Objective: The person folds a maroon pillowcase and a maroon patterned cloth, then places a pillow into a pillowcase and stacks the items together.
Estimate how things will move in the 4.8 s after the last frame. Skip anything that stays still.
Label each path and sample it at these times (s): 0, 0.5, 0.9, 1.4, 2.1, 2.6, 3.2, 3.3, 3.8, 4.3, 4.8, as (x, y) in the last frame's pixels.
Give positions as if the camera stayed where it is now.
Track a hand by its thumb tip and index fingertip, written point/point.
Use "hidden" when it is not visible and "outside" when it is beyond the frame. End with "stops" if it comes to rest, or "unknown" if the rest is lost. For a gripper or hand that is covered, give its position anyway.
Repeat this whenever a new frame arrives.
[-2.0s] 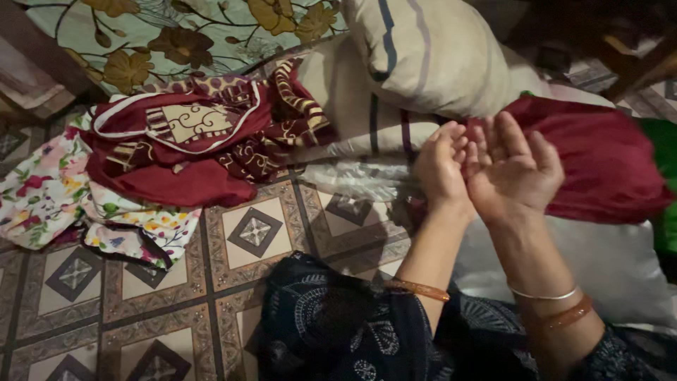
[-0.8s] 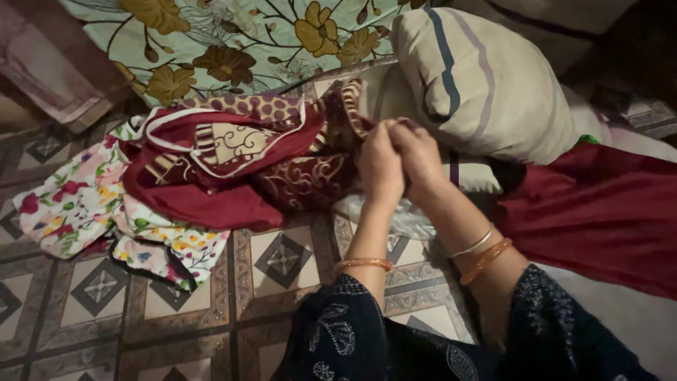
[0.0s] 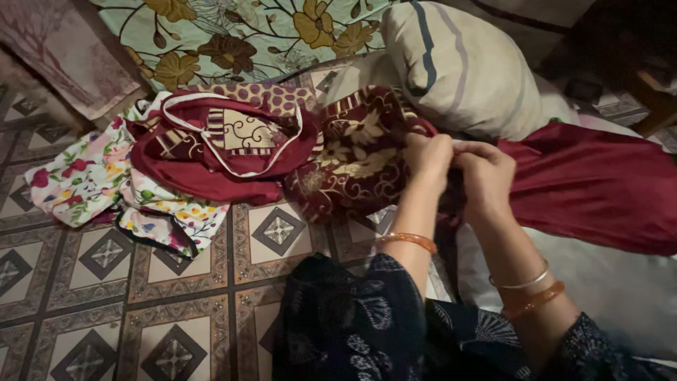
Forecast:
maroon cushion cover with gold floral pattern: (360, 157) (378, 164) (385, 168) (471, 199) (562, 240) (547, 234) (574, 252) (575, 256) (576, 250) (582, 263) (638, 204)
left hand: (447, 140)/(428, 135) (471, 141)/(458, 147) (492, 156)/(487, 148) (585, 181)/(576, 180) (611, 189)/(573, 156) (595, 199)/(572, 128) (607, 192)/(599, 184) (605, 200)/(597, 183) (620, 190)/(625, 185) (576, 200)/(563, 188) (623, 120)/(627, 98)
right hand: (459, 157)/(455, 147) (470, 146)/(479, 140) (455, 158)/(462, 139) (537, 153)/(541, 146) outside (634, 190)/(627, 169) (620, 199)/(649, 174) (630, 195)/(634, 177) (621, 193)/(625, 175) (670, 215)/outside outside

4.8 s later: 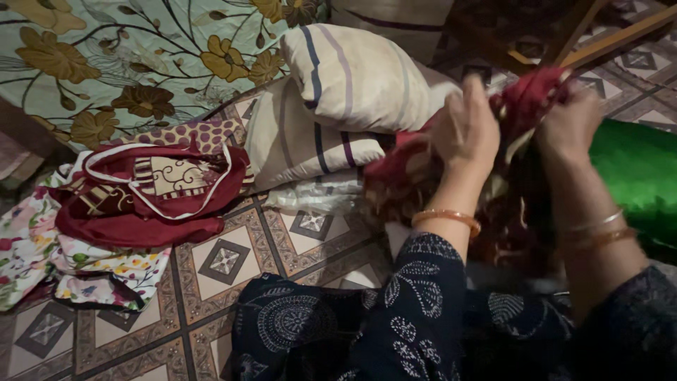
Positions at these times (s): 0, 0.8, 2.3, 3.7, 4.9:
maroon cushion cover with gold floral pattern: (492, 169) (476, 155) (463, 210) (512, 215) (472, 227)
left hand: (473, 104)/(472, 86) (483, 178)/(488, 165) (483, 167)/(480, 171) (489, 122)/(481, 121) (423, 147)/(423, 148)
right hand: (544, 87)/(542, 81) (566, 183)/(571, 169) (507, 139)/(532, 152) (496, 151)/(492, 143) (445, 185)/(447, 173)

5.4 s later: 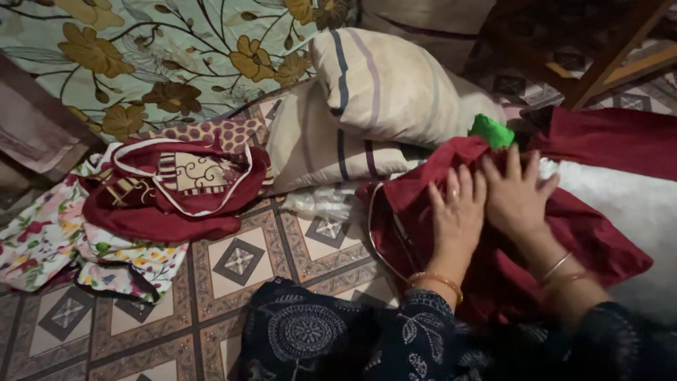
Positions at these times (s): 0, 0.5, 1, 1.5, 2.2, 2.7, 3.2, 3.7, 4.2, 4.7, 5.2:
maroon cushion cover with gold floral pattern: (497, 238) (489, 242) (488, 237) (491, 183) (487, 183) (485, 189) (484, 188) (476, 185) (480, 189) (483, 182) (438, 265)
left hand: (475, 200)/(477, 168) (458, 204)/(458, 177) (458, 178)/(457, 173) (456, 206)/(455, 192) (438, 222)/(437, 204) (425, 198)/(427, 185) (451, 204)/(447, 184) (481, 259)/(480, 231) (469, 267)/(464, 251) (450, 225)/(454, 216) (463, 292)/(460, 290)
right hand: (482, 185)/(483, 159) (493, 204)/(489, 192) (494, 195)/(492, 173) (457, 226)/(459, 196) (467, 242)/(461, 210) (461, 254)/(467, 213) (464, 273)/(464, 233) (469, 264)/(473, 237) (471, 282)/(470, 261) (526, 233)/(510, 221) (491, 260)/(476, 264)

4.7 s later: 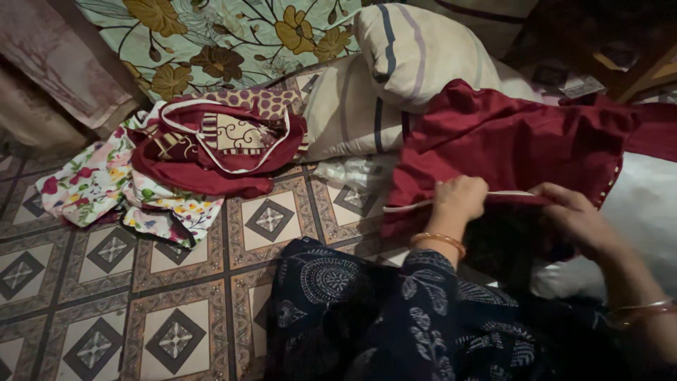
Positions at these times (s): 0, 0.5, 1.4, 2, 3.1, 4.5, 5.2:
maroon cushion cover with gold floral pattern: (508, 164) (455, 240) (439, 228) (451, 238) (448, 245) (438, 248) (429, 258)
white satin pillow: (640, 217) (640, 217) (640, 217) (640, 217) (634, 229) (608, 212) (577, 231)
plain maroon pillowcase: (654, 129) (654, 129) (654, 129) (654, 129) (654, 129) (654, 129) (560, 138)
left hand: (471, 202)/(476, 194) (476, 266)/(474, 265) (532, 313)/(527, 317) (503, 267)/(501, 256) (492, 268)/(494, 234) (515, 225)/(501, 222) (494, 190)/(495, 192)
right hand: (544, 217)/(530, 205) (508, 238)/(491, 244) (464, 177)/(463, 149) (518, 192)/(523, 162) (571, 225)/(567, 213) (556, 174)/(561, 162) (587, 163)/(630, 142)

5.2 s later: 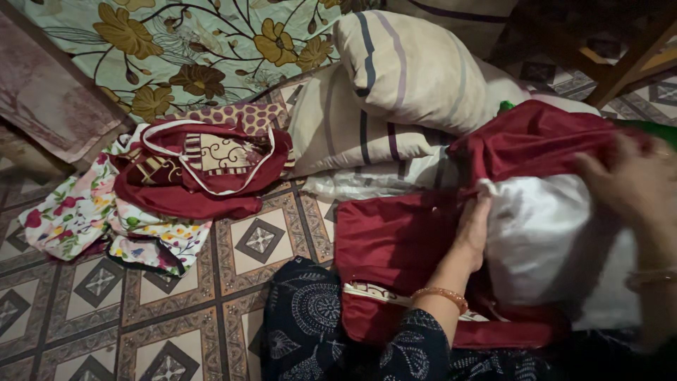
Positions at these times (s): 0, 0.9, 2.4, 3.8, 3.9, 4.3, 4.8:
maroon cushion cover with gold floral pattern: (423, 270) (423, 270) (378, 242) (388, 223) stops
white satin pillow: (571, 249) (566, 231) (486, 279) (475, 301) (475, 300) (480, 298) (474, 298)
plain maroon pillowcase: (550, 143) (559, 102) (528, 153) stops
left hand: (485, 198)/(487, 198) (488, 155)/(480, 171) (421, 223)/(422, 222) (416, 226)/(410, 212) (422, 219)/(414, 198) (447, 210)/(444, 204) (450, 201)/(444, 200)
right hand: (580, 165)/(623, 141) (532, 96)/(558, 61) (438, 217)/(449, 218) (447, 219)/(469, 208) (451, 214)/(487, 209) (450, 228)/(470, 237) (447, 229)/(462, 219)

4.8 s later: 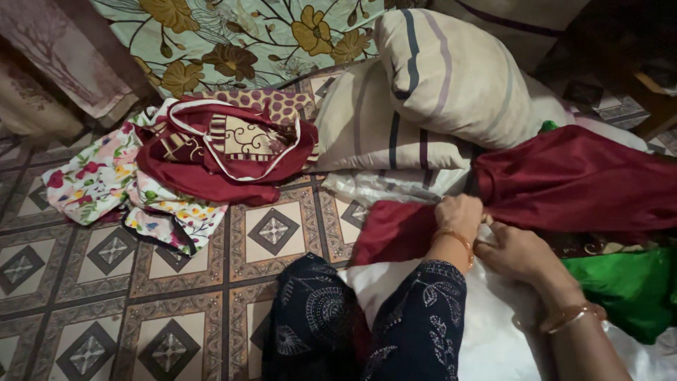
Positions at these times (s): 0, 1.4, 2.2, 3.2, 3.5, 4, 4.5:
maroon cushion cover with gold floral pattern: (407, 233) (407, 231) (397, 232) (412, 227) (432, 224) (429, 224) (432, 217)
white satin pillow: (497, 323) (494, 343) (481, 342) (485, 325) (478, 324) (488, 334) (478, 321)
left hand: (479, 215)/(471, 213) (457, 230)/(448, 211) (441, 224)/(443, 223) (467, 216)/(461, 211) (410, 226)/(405, 222) (417, 224)/(410, 225) (407, 216)/(404, 198)
right hand: (475, 245)/(491, 236) (485, 253)/(490, 244) (471, 262)/(473, 246) (489, 226)/(492, 221) (503, 236)/(526, 237) (421, 269)/(420, 260) (454, 238)/(457, 240)

